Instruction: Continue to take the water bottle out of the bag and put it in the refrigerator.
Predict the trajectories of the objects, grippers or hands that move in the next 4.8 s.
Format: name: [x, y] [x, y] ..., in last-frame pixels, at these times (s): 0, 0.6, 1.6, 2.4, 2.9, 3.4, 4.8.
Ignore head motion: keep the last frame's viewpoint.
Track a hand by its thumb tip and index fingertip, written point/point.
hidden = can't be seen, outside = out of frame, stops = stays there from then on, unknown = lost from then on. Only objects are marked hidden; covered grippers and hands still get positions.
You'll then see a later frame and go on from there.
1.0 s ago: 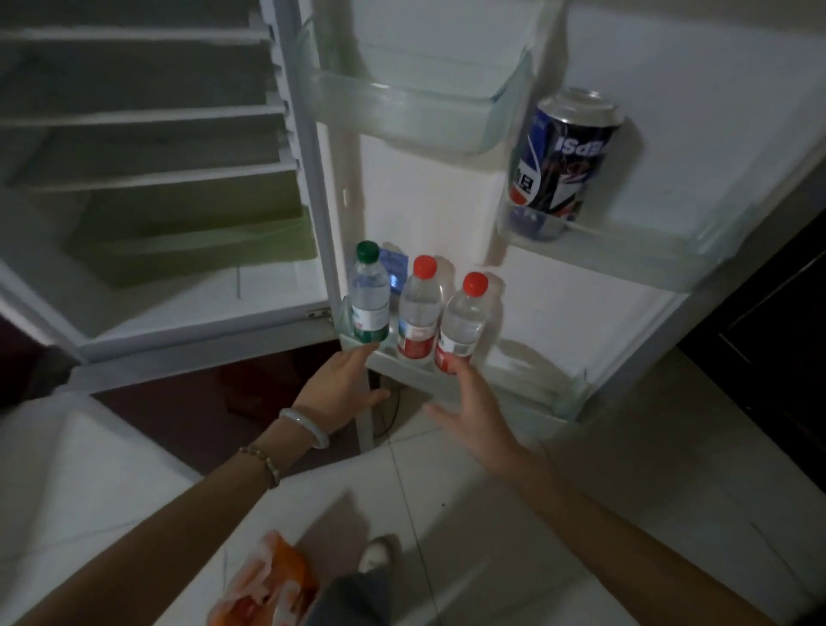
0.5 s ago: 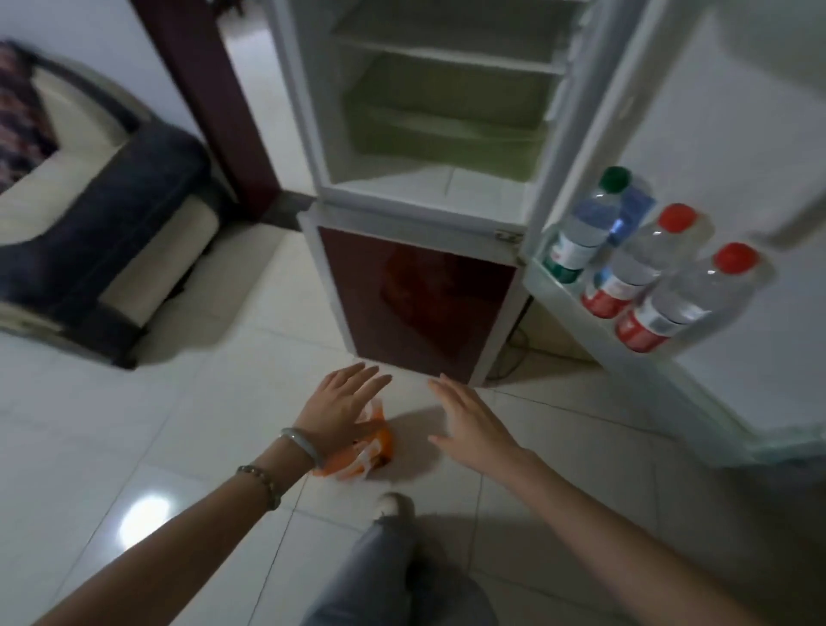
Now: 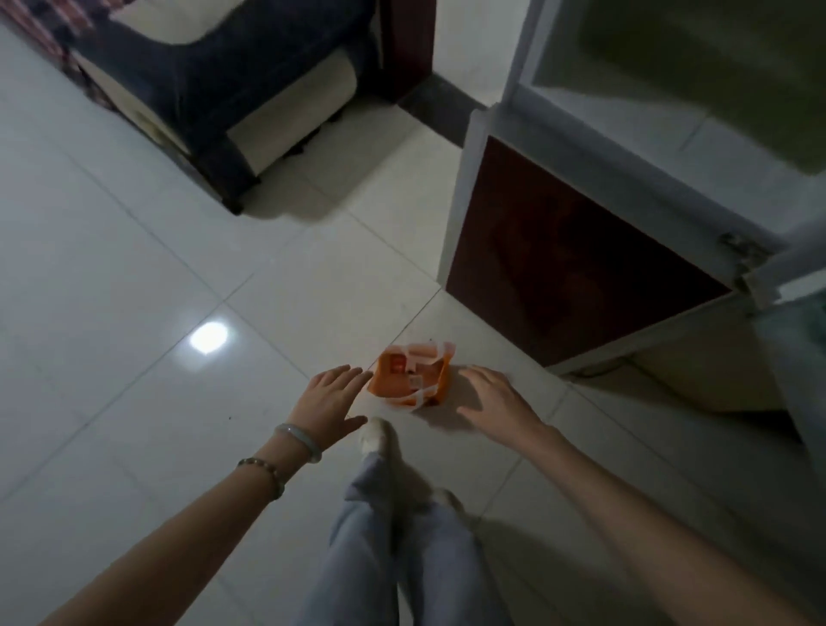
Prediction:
clear water bottle with white cap: hidden hidden hidden [424, 362] [448, 354] [460, 353] [695, 376]
clear water bottle with red cap: [405, 365] [405, 365] [405, 365] hidden hidden [405, 370] [558, 344]
left hand: [362, 427]/[368, 381] [384, 377]/[399, 356] [427, 396]/[423, 373] [425, 375]/[419, 353] [408, 382]/[415, 367] [417, 376]/[419, 360] [553, 382]/[571, 321]
right hand: [458, 404]/[462, 366] [422, 374]/[421, 359] [430, 384]/[428, 355] [412, 383]/[423, 351] [428, 375]/[444, 350] [438, 373]/[455, 350] [632, 399]/[680, 361]

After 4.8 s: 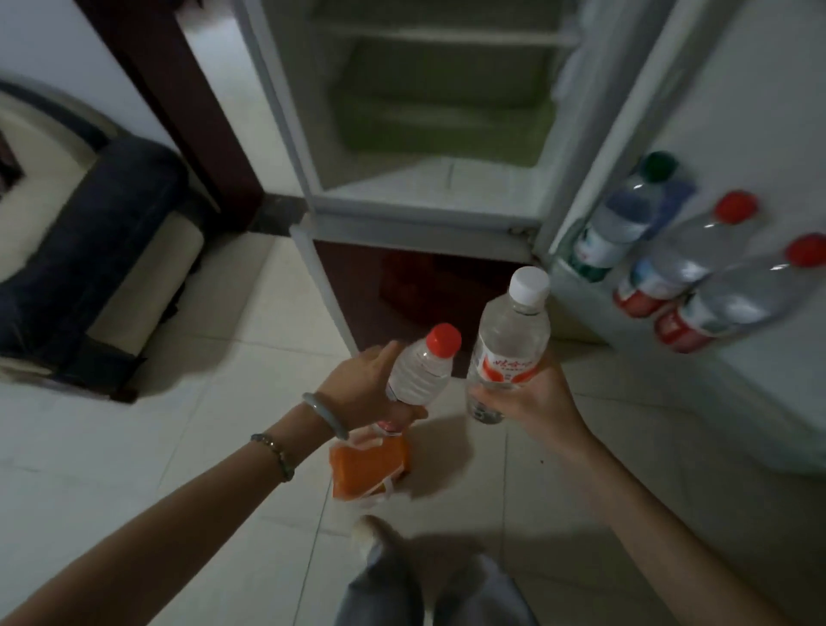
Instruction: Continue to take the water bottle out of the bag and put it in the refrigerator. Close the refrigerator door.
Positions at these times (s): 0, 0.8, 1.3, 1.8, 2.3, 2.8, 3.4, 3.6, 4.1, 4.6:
clear water bottle with white cap: [508, 348] outside outside outside [825, 387] [825, 387] [825, 387] [825, 387] [825, 387] hidden
clear water bottle with red cap: [416, 377] [814, 327] [801, 346] [792, 342] [746, 347] [746, 347] [746, 347] [746, 347] [746, 347] hidden
dark red upper refrigerator door with shelves: [723, 194] [723, 194] [723, 194] [723, 194] [723, 194] [723, 194] outside outside outside [411, 226]
left hand: [421, 409]/[412, 357] outside outside/[825, 319] [820, 370]/[806, 286] [777, 398]/[791, 330] [762, 476]/[812, 428] [677, 480]/[749, 445] [610, 473]/[687, 448] [466, 493]/[504, 429] [318, 597]/[306, 495]
right hand: [472, 391]/[494, 343] outside [808, 384]/outside [795, 395]/outside outside outside outside outside outside [457, 573]/[507, 529]

